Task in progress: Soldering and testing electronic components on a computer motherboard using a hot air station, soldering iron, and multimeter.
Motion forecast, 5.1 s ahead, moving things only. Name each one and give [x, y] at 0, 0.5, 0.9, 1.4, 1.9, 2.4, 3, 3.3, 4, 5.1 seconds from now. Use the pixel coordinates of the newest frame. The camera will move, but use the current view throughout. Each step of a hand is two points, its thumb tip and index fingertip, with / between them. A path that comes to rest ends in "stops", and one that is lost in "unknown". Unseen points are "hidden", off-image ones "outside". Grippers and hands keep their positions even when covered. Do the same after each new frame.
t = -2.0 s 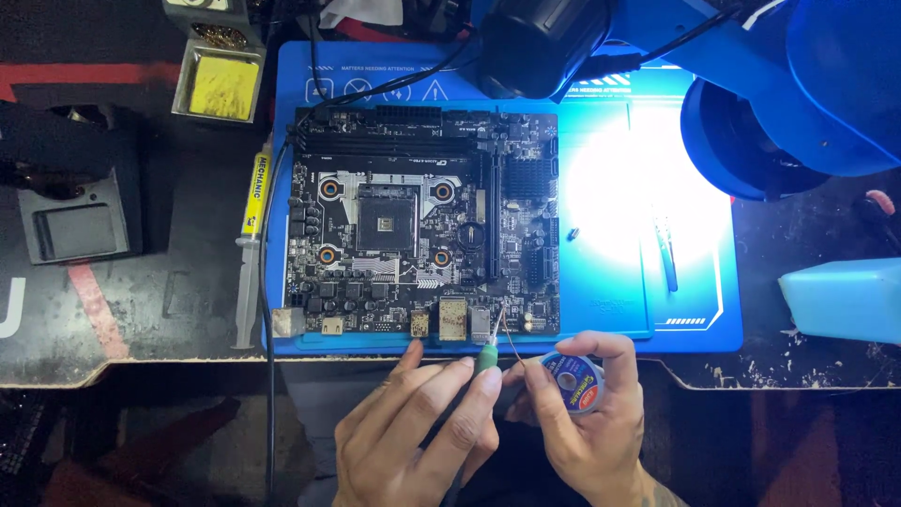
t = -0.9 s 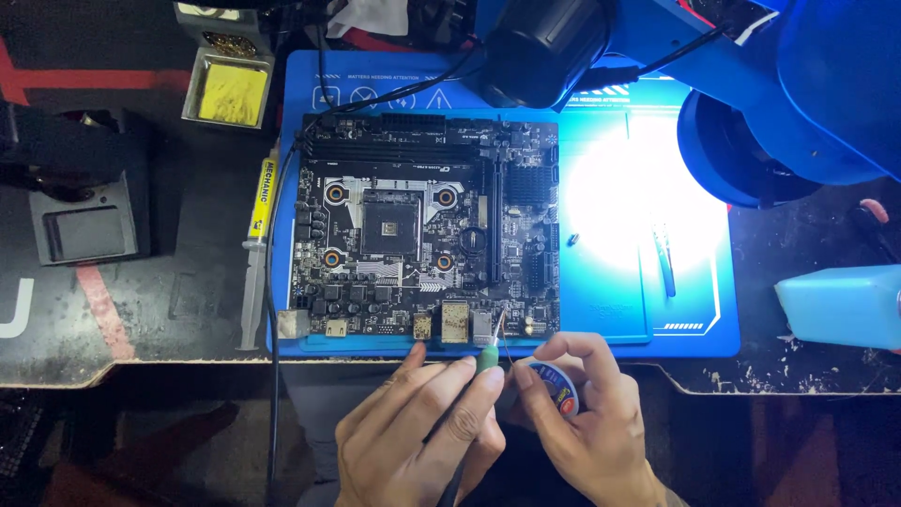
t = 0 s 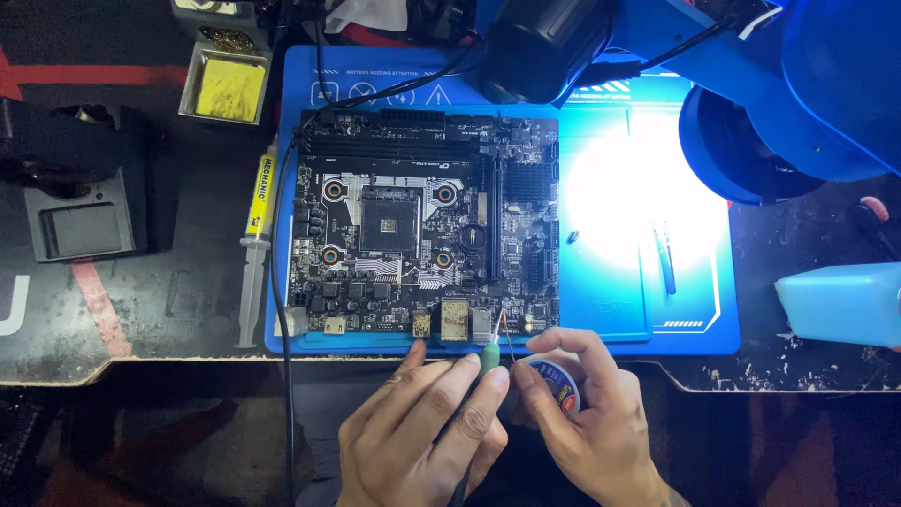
right hand: [520, 374]/[536, 345] [513, 371]/[518, 359] [511, 377]/[514, 358] [511, 374]/[514, 359] [510, 373]/[513, 362] stops

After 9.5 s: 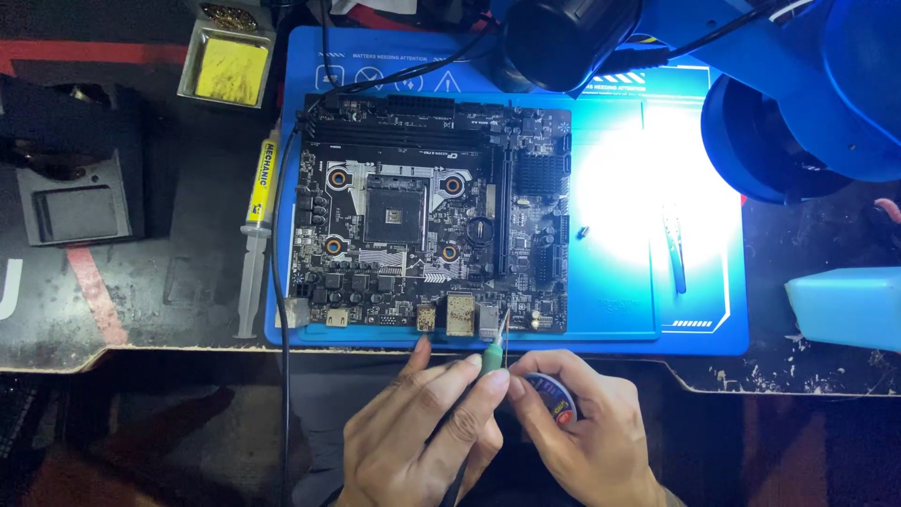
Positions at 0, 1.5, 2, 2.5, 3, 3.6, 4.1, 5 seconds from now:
left hand: [499, 407]/[499, 372] [509, 424]/[499, 376] [506, 413]/[500, 375] [498, 401]/[503, 369] [497, 398]/[501, 366] [496, 418]/[494, 381] [505, 423]/[496, 379] [492, 404]/[497, 373]

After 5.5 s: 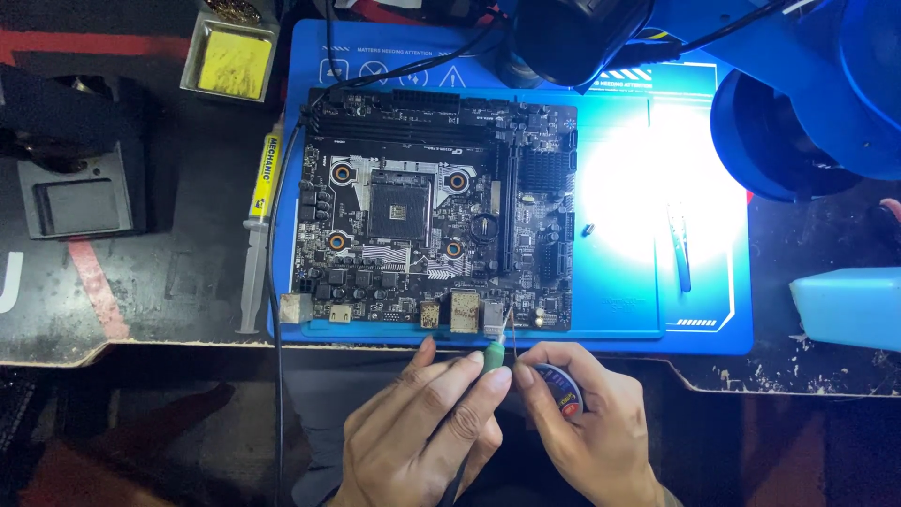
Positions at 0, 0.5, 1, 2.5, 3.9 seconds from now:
soldering iron with green grip: [493, 359] [492, 361] [492, 360] [496, 361] [493, 387]
small round spool of solder wick: [558, 390] [559, 397] [558, 393] [557, 395] [599, 407]
left hand: [495, 399]/[503, 370] [501, 408]/[503, 373] [503, 407]/[503, 371] [494, 398]/[507, 367] [500, 428]/[507, 399]
right hand: [522, 371]/[526, 361] [523, 378]/[527, 369] [522, 376]/[528, 364] [519, 374]/[523, 365] [558, 383]/[560, 369]

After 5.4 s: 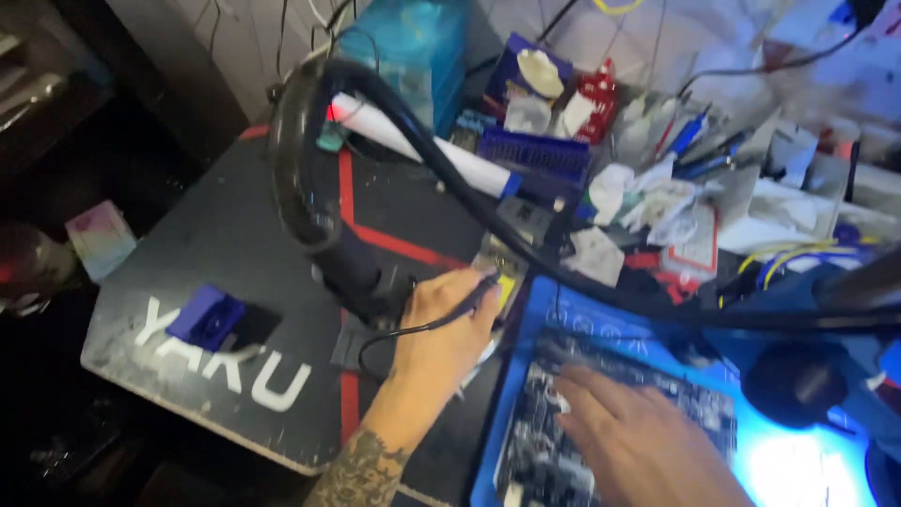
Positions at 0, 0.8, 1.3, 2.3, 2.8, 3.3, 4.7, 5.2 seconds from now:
soldering iron with green grip: [481, 289] [508, 260] hidden hidden hidden hidden hidden hidden
metal tweezers: outside outside outside outside outside outside outside [715, 501]
left hand: [494, 288]/[490, 272] [517, 263]/[509, 244] [523, 273]/[516, 269] outside outside outside outside outside
right hand: [567, 426]/[565, 388] [552, 354]/[559, 298] [562, 369]/[559, 335] outside outside outside outside outside

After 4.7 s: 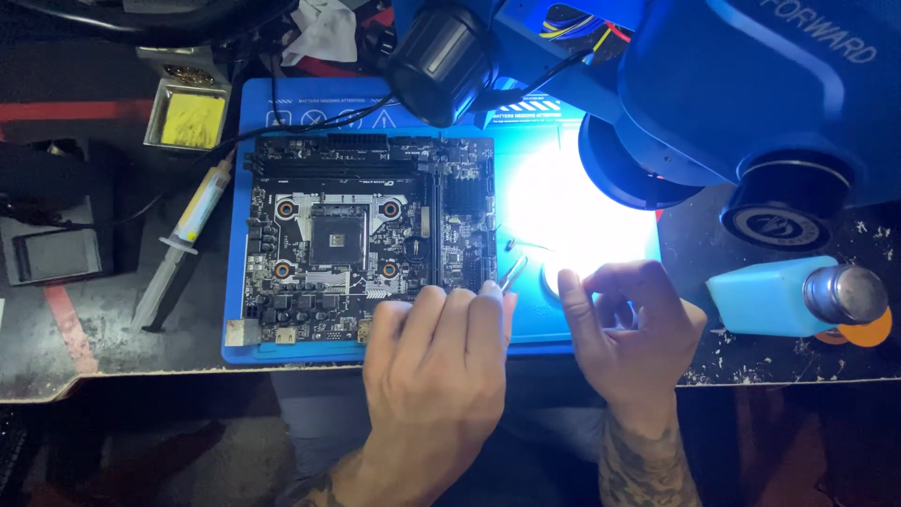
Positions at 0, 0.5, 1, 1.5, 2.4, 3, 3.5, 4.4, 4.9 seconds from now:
metal tweezers: [511, 275] [503, 265] [500, 271] [513, 281] [747, 283] hidden hidden hidden hidden
blue multimeter with probes: hidden hidden hidden hidden outside outside outside outside [152, 456]
left hand: [514, 301]/[491, 295] [504, 297]/[493, 279] [505, 302]/[486, 295] [517, 311]/[506, 293] [732, 390]/[773, 318] outside outside outside/[581, 485] [80, 495]/[99, 445]
right hand: [564, 271]/[596, 282] [565, 272]/[599, 283] [564, 275]/[598, 282] [573, 270]/[606, 279] [872, 501]/[891, 493] outside outside outside/[667, 444] [162, 476]/[163, 400]

